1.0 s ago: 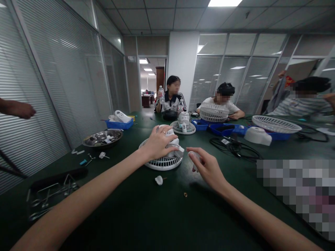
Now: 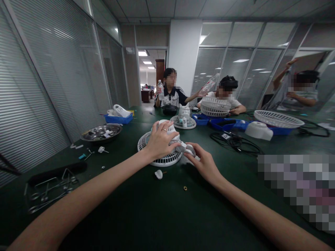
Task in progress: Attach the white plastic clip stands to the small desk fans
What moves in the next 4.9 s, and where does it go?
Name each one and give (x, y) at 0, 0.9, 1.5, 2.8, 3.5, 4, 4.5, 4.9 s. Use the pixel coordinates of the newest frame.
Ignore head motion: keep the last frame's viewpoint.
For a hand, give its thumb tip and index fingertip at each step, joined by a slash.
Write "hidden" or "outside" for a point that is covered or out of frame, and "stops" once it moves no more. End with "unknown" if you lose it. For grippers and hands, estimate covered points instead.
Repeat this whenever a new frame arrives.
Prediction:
small white desk fan: (163, 143) (161, 143) (161, 143) (160, 139) stops
white plastic clip stand: (189, 151) (183, 147) (185, 149) (176, 151) (164, 156) (162, 156) stops
white knob screw: (159, 174) (159, 174) (159, 174) (156, 161) (152, 152) stops
left hand: (180, 143)/(179, 135) (179, 142)/(179, 134) (179, 142)/(179, 134) (162, 162)/(164, 162) (154, 151)/(157, 155) (155, 151)/(159, 155) (154, 152)/(157, 157) (157, 155)/(155, 148)
right hand: (187, 154)/(185, 146) (180, 148)/(179, 142) (182, 151)/(181, 144) (177, 158)/(174, 143) (167, 171)/(165, 145) (165, 170)/(164, 145) (163, 172)/(163, 147) (163, 172)/(162, 147)

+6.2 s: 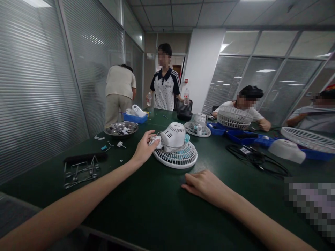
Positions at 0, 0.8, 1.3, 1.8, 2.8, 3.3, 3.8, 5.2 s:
small white desk fan: (175, 144) (175, 144) (175, 143) (175, 143) (175, 144) (177, 144) (178, 145) (186, 149)
white plastic clip stand: (155, 142) (154, 141) (154, 140) (153, 140) (154, 141) (156, 143) (158, 144) (165, 152)
left hand: (158, 140)/(156, 133) (158, 146)/(154, 134) (160, 144)/(158, 136) (157, 141)/(155, 133) (158, 138)/(157, 139) (161, 141)/(160, 140) (163, 143)/(161, 143) (170, 155)/(169, 147)
right hand: (185, 188)/(190, 188) (184, 185)/(188, 186) (184, 184)/(188, 185) (184, 185)/(188, 186) (203, 199)/(199, 193) (200, 195)/(199, 191) (198, 191)/(199, 191) (186, 186)/(183, 186)

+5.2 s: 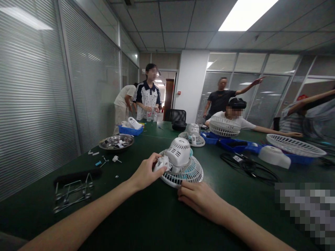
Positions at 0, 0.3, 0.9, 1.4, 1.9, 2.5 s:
white plastic clip stand: (161, 165) (158, 160) (158, 160) (156, 159) (155, 160) hidden
left hand: (166, 168)/(165, 160) (161, 161)/(161, 155) (164, 166)/(162, 156) (163, 162)/(162, 156) stops
right hand: (183, 200)/(181, 200) (181, 200)/(178, 200) (177, 169)/(173, 167) (165, 161)/(161, 158) (162, 158)/(155, 156) (156, 161)/(156, 161)

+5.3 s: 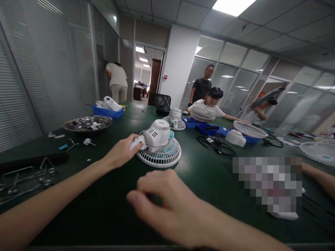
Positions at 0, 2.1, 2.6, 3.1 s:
white plastic clip stand: (137, 143) (153, 158) stops
white plastic clip stand: hidden (177, 123) (179, 124) (183, 135)
left hand: (142, 143)/(140, 139) (176, 123)/(172, 124) (167, 124)/(164, 125) (153, 123)/(149, 123)
right hand: (131, 209)/(142, 218) (173, 125)/(176, 119) (178, 126)/(180, 123) (183, 135)/(183, 135)

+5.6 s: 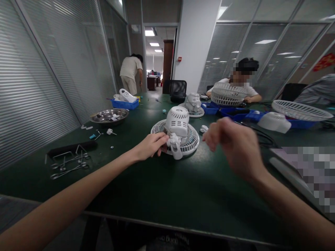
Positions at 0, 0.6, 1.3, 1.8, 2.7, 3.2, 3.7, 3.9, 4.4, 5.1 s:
left hand: (170, 138)/(168, 147) (176, 148)/(165, 162) (178, 150)/(171, 141) (176, 148)/(167, 143) (176, 148)/(166, 162) (175, 147)/(169, 164) (176, 147)/(168, 141) (175, 146)/(168, 151) (177, 145)/(168, 150) (173, 140)/(166, 137)
right hand: (215, 124)/(206, 136) (179, 156)/(179, 140) (180, 158)/(180, 141) (179, 157)/(179, 142) (180, 158)/(178, 141) (180, 158)/(179, 140) (180, 157)/(178, 140) (180, 157)/(178, 140) (180, 156)/(178, 139) (178, 159)/(175, 134)

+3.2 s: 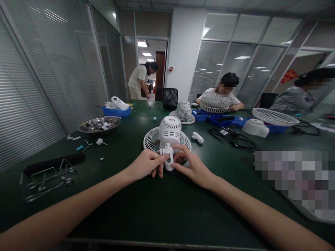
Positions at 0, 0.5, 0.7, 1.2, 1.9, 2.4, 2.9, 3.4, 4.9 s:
white plastic clip stand: (169, 158) (169, 158) (168, 158) (168, 157) (166, 154) (166, 153) (167, 154) (166, 154) (148, 138)
left hand: (169, 156)/(162, 174) (170, 156)/(161, 150) (168, 155)/(161, 160) (170, 154)/(161, 159) (166, 149)/(159, 145) (166, 149)/(164, 157) (166, 152)/(162, 151) (165, 151)/(159, 159) (148, 138)/(148, 135)
right hand: (173, 166)/(172, 149) (173, 166)/(171, 149) (173, 166)/(171, 148) (173, 164)/(171, 147) (171, 168)/(168, 143) (171, 166)/(169, 144) (172, 168)/(169, 145) (174, 167)/(168, 149) (170, 175)/(161, 174)

